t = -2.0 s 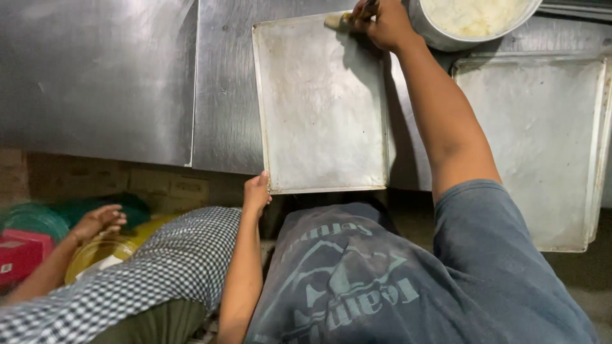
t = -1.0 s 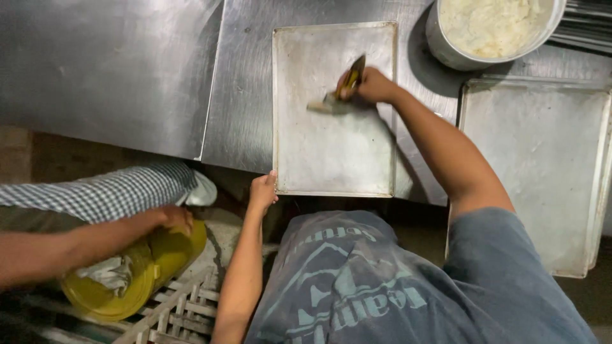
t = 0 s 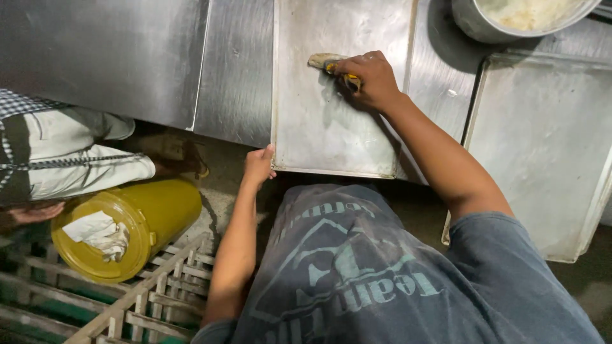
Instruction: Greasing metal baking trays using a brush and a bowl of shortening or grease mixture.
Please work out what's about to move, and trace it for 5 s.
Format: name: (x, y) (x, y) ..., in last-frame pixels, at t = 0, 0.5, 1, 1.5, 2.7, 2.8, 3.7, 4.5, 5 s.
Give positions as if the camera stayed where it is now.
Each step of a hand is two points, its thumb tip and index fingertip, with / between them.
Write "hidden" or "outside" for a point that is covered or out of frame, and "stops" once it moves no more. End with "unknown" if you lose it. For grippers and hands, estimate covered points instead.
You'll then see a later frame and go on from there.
yellow-handled brush: (335, 69) (338, 112) (376, 92) hidden (394, 147) (374, 154) (423, 151) (346, 118) (372, 109)
left hand: (272, 145)/(278, 157) (271, 143)/(276, 154) (268, 141)/(274, 153) (267, 139)/(272, 154) (278, 143)/(286, 154) (282, 143)/(289, 153) (288, 144)/(294, 156) (287, 148)/(295, 154) (286, 145)/(294, 149)
right hand: (346, 86)/(338, 70) (353, 122)/(341, 111) (378, 99)/(373, 92) (392, 11)/(388, 4) (389, 151)/(396, 148) (370, 158)/(375, 154) (412, 154)/(418, 151) (342, 123)/(345, 117) (366, 113)/(372, 109)

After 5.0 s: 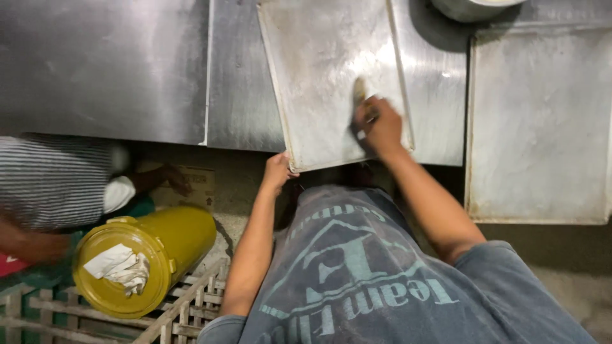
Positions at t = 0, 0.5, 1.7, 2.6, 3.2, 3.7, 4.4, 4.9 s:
yellow-handled brush: (364, 105) (316, 79) (399, 12) outside (281, 4) outside (407, 94) (357, 138)
left hand: (288, 152)/(296, 155) (284, 149)/(293, 155) (277, 147)/(282, 155) (275, 146)/(279, 153) (278, 149)/(281, 152) (280, 148)/(283, 153) (285, 145)/(289, 152) (285, 144)/(290, 148)
right hand: (358, 109)/(364, 105) (315, 83)/(318, 80) (386, 16)/(391, 14) outside (277, 8)/(284, 3) outside (403, 101)/(411, 97) (362, 149)/(368, 140)

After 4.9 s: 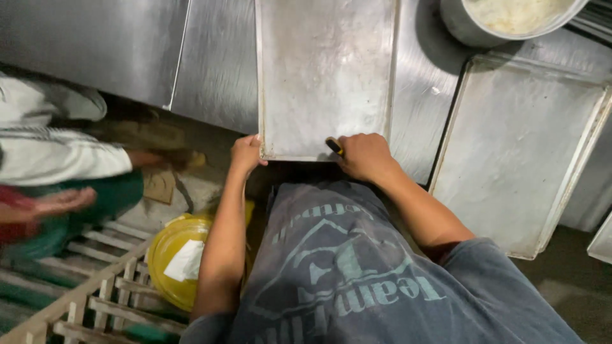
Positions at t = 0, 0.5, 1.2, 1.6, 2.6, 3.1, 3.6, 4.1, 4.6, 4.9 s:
yellow-handled brush: (336, 147) (278, 149) outside outside (364, 52) (302, 125) (475, 169) outside (611, 173) (609, 81)
metal baking tray: (326, 69) (328, 68) (318, 66) (307, 62) (318, 70) (323, 72) (356, 77) (487, 160) (495, 119) (507, 123)
left hand: (261, 137)/(266, 141) (263, 137)/(273, 141) (255, 137)/(264, 139) (251, 136)/(260, 140) (250, 135)/(258, 140) (256, 135)/(266, 137) (311, 148)/(317, 139) (404, 194)/(411, 187) (429, 177)/(416, 181) (434, 171)/(410, 177)
right hand: (338, 159)/(345, 151) (285, 155)/(291, 147) outside outside (352, 52)/(356, 54) (299, 125)/(302, 121) (452, 163)/(459, 161) outside (575, 173)/(581, 171) (559, 87)/(560, 84)

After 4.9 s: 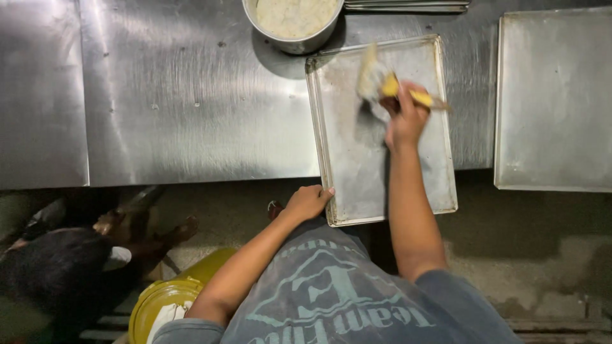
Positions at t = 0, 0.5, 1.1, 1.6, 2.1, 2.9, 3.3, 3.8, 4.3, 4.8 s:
yellow-handled brush: (394, 88) (309, 34) stops
metal baking tray: (384, 129) (376, 133) (383, 148) (470, 151) (510, 122) (571, 108) (604, 101) outside stops
small stack of metal baking trays: (381, 132) (381, 132) (385, 164) (479, 154) (526, 123) (577, 110) (599, 103) (608, 130) stops
small stack of metal baking trays: (557, 100) (557, 100) (557, 100) (557, 100) (557, 100) (585, 112) (596, 107) (602, 131) stops
thick stack of metal baking trays: (406, 4) (406, 4) (406, 4) (406, 4) (406, 4) (406, 4) (406, 4) (406, 4) (406, 4) outside
left hand: (333, 191)/(320, 201) (315, 185)/(308, 172) (329, 178)/(321, 168) (400, 172)/(390, 159) (453, 160)/(432, 148) (521, 132)/(494, 134) (431, 131)/(433, 118) (314, 105)/(318, 104) (266, 37)/(264, 26) outside
right hand: (403, 89)/(405, 85) (356, 49)/(369, 34) (460, 196)/(446, 209) (550, 222)/(519, 234) (597, 178)/(573, 198) outside/(586, 182) outside (517, 131)/(526, 122) outside outside

